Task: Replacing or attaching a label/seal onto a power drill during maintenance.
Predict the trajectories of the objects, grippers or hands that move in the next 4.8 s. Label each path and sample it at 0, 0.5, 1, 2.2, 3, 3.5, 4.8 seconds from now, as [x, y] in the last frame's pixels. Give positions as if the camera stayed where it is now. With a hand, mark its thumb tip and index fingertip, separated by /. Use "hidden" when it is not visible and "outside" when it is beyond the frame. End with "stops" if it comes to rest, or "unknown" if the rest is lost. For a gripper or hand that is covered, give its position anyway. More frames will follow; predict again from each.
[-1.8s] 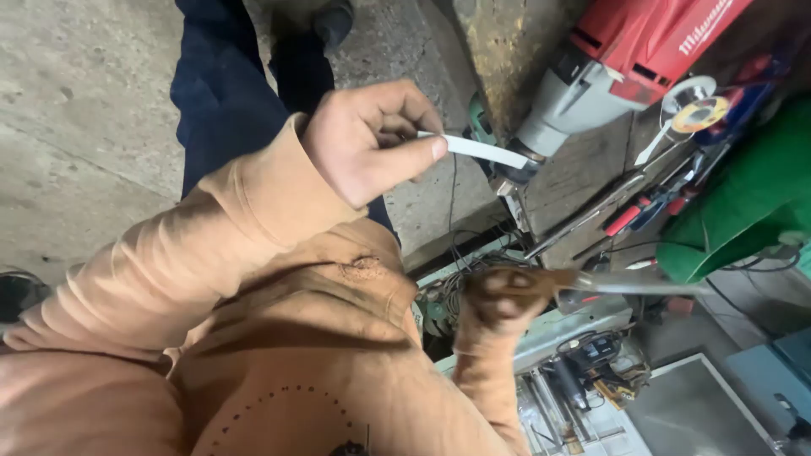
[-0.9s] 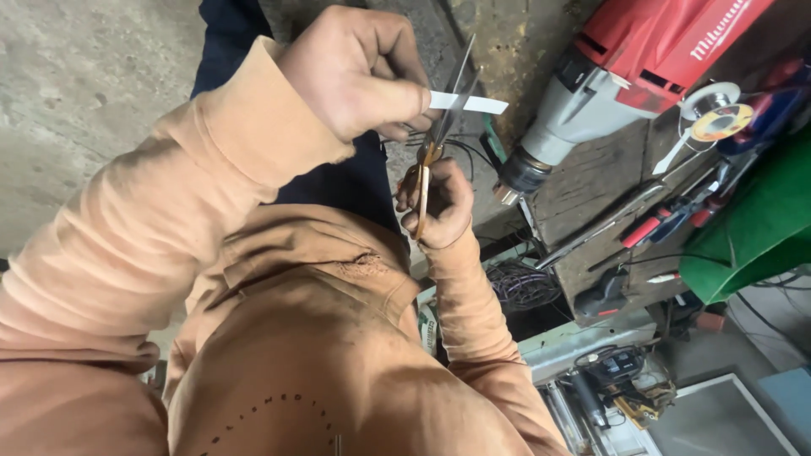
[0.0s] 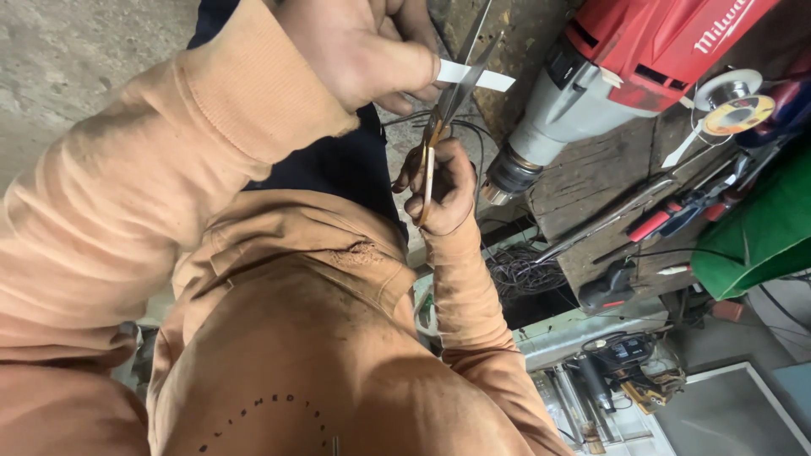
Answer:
scissors with bronze handles: [437, 124] [432, 122] [428, 117] [604, 139] [641, 150] stops
white label strip: [454, 72] [447, 70] [442, 64] [443, 38] [452, 58] [469, 146] [476, 143]
left hand: [432, 66]/[439, 59] [421, 63]/[429, 54] [423, 56]/[425, 54] [400, 56]/[417, 29] [417, 69]/[427, 52] [437, 135]/[450, 117] [462, 167]/[480, 157]
right hand: [410, 206]/[427, 168] [410, 211]/[419, 164] [398, 190]/[412, 162] [553, 173]/[571, 181] [454, 182]/[470, 163] [485, 152]/[502, 144] [601, 126]/[627, 112]

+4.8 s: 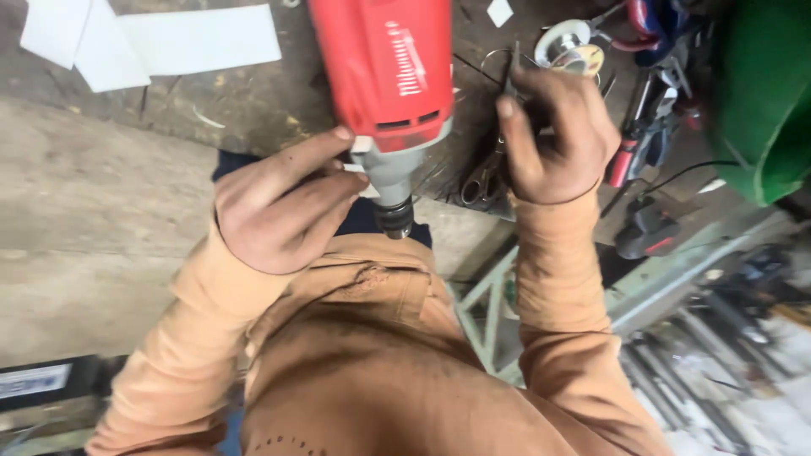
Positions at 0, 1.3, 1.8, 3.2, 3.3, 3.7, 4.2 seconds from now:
red and grey power drill: [390, 82] [390, 82] [390, 82] [390, 82] [390, 82] [390, 82] [466, 83]
white label strip: [355, 167] [365, 176] [375, 183] [311, 148] [311, 149] [312, 151] [319, 162]
short white label strip: [361, 144] [368, 162] [379, 169] hidden hidden hidden hidden
small white label scrap: hidden hidden hidden [476, 115] [479, 113] [495, 114] [495, 114]
left hand: [354, 192]/[358, 181] [357, 178]/[356, 168] [367, 183]/[368, 173] [307, 154]/[302, 144] [305, 156]/[300, 146] [300, 157]/[298, 143] [305, 168]/[309, 157]

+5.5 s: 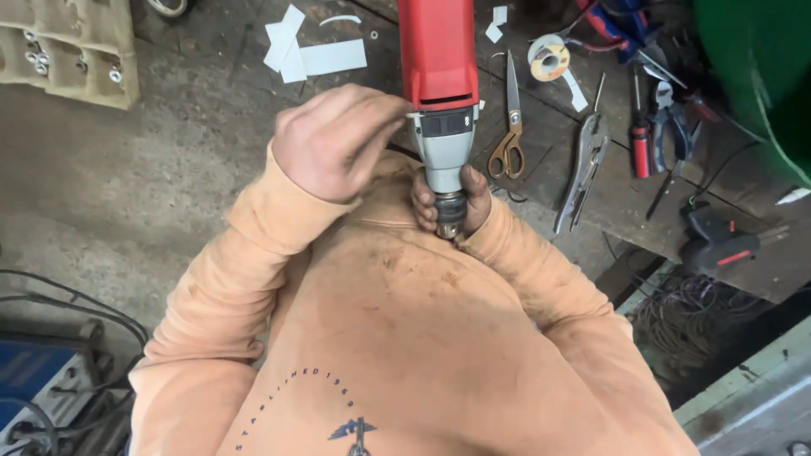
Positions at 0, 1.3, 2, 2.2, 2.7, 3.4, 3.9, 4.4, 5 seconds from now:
red and grey power drill: [438, 70] [456, 96] [479, 68] [486, 60] [485, 47] [457, 66] [441, 70] [425, 67] [444, 54]
white label strip: [413, 115] hidden hidden hidden [458, 115] [452, 113] [450, 116] [451, 113] [458, 104]
left hand: [390, 119]/[399, 103] [412, 122]/[429, 103] [411, 146]/[449, 96] [425, 135]/[453, 92] [418, 140]/[448, 104] [413, 114]/[430, 90] [409, 113]/[427, 100] [431, 138]/[429, 122] [427, 127]/[421, 112]
right hand: [476, 169]/[429, 190] [457, 162]/[411, 161] [468, 159]/[421, 194] [472, 162]/[425, 194] [472, 158]/[421, 186] [471, 180]/[418, 171] [488, 181]/[424, 170] [482, 178]/[437, 200] [472, 168]/[423, 174]

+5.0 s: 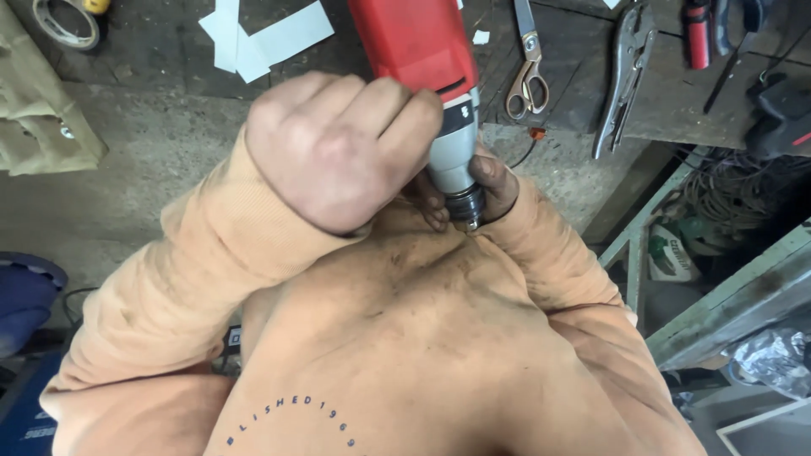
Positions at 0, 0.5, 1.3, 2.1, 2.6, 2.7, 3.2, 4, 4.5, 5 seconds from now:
red and grey power drill: [422, 51] [418, 55] [422, 57] [397, 43] [396, 45] [394, 46] [400, 42] [387, 48] [390, 44] [383, 45]
white label strip: [456, 100] [436, 129] [424, 111] [441, 91] [438, 98] [439, 97] [449, 95] [444, 99] [441, 96] [422, 97]
left hand: [415, 140]/[401, 124] [386, 158]/[404, 119] [379, 156]/[395, 114] [403, 131]/[417, 92] [404, 133]/[414, 96] [409, 129]/[414, 101] [420, 122]/[430, 86] [415, 144]/[419, 132] [399, 142]/[429, 94] [379, 132]/[411, 88]
right hand: [487, 163]/[421, 164] [486, 159]/[409, 140] [489, 158]/[414, 157] [478, 148]/[402, 147] [475, 148]/[404, 153] [474, 150]/[403, 152] [477, 152]/[410, 163] [461, 159]/[400, 166] [463, 156]/[398, 157] [460, 151]/[399, 154]

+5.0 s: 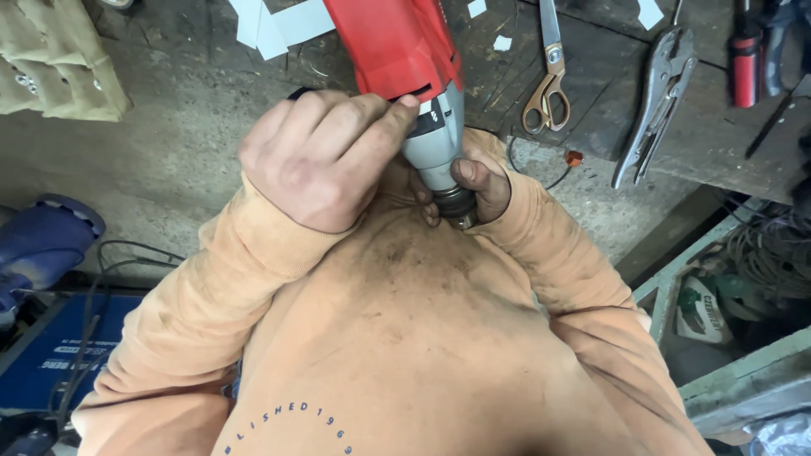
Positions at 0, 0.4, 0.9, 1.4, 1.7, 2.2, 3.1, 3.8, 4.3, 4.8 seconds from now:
red and grey power drill: [403, 53] [404, 55] [401, 60] [405, 59] [401, 56] [399, 55] [395, 62] [451, 57] [453, 43] [425, 57]
white label strip: [424, 108] [424, 108] [415, 116] [409, 124] [404, 121] [409, 119] [394, 117] [468, 119] [479, 110] [439, 124]
short white label strip: hidden hidden hidden hidden hidden hidden [387, 112] [346, 126] hidden hidden
left hand: [381, 138]/[413, 98] [384, 135]/[406, 96] [400, 128]/[378, 122] [386, 133]/[384, 113] [376, 138]/[376, 119] [366, 169]/[389, 141] [375, 132]/[352, 125] [328, 112]/[347, 105] [379, 44]/[418, 63] [361, 54]/[426, 70]
right hand: [466, 163]/[413, 160] [464, 164]/[407, 158] [460, 166]/[404, 151] [465, 166]/[409, 169] [465, 166]/[410, 158] [461, 166]/[408, 170] [452, 170]/[402, 150] [497, 165]/[436, 169] [490, 174]/[405, 186] [469, 193]/[481, 159]

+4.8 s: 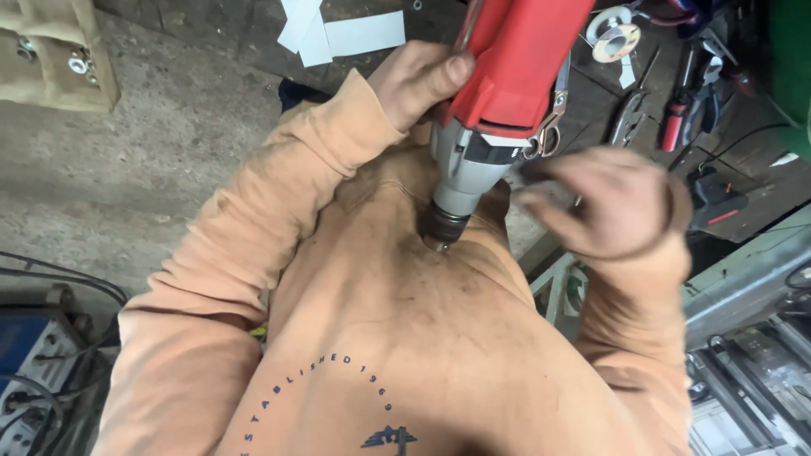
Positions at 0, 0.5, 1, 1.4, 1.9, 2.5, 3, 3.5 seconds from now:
red and grey power drill: [507, 79] [543, 87] [545, 89] [547, 90] [525, 102] [521, 104] stops
white label strip: [504, 141] [519, 149] [520, 151] [525, 151] [514, 156] [526, 159] stops
left hand: [469, 63]/[486, 89] [506, 81]/[477, 108] [510, 87]/[482, 112] [511, 94]/[486, 109] [494, 101]/[485, 101] [494, 96]/[480, 104] [489, 99]/[485, 99] [483, 97]/[492, 84]
right hand: [510, 206]/[526, 178] [529, 156]/[541, 144] [536, 153]/[542, 141] [537, 154]/[547, 141] [528, 162]/[539, 148] [540, 166]/[550, 152] [543, 167]/[545, 158] [536, 175]/[561, 152]

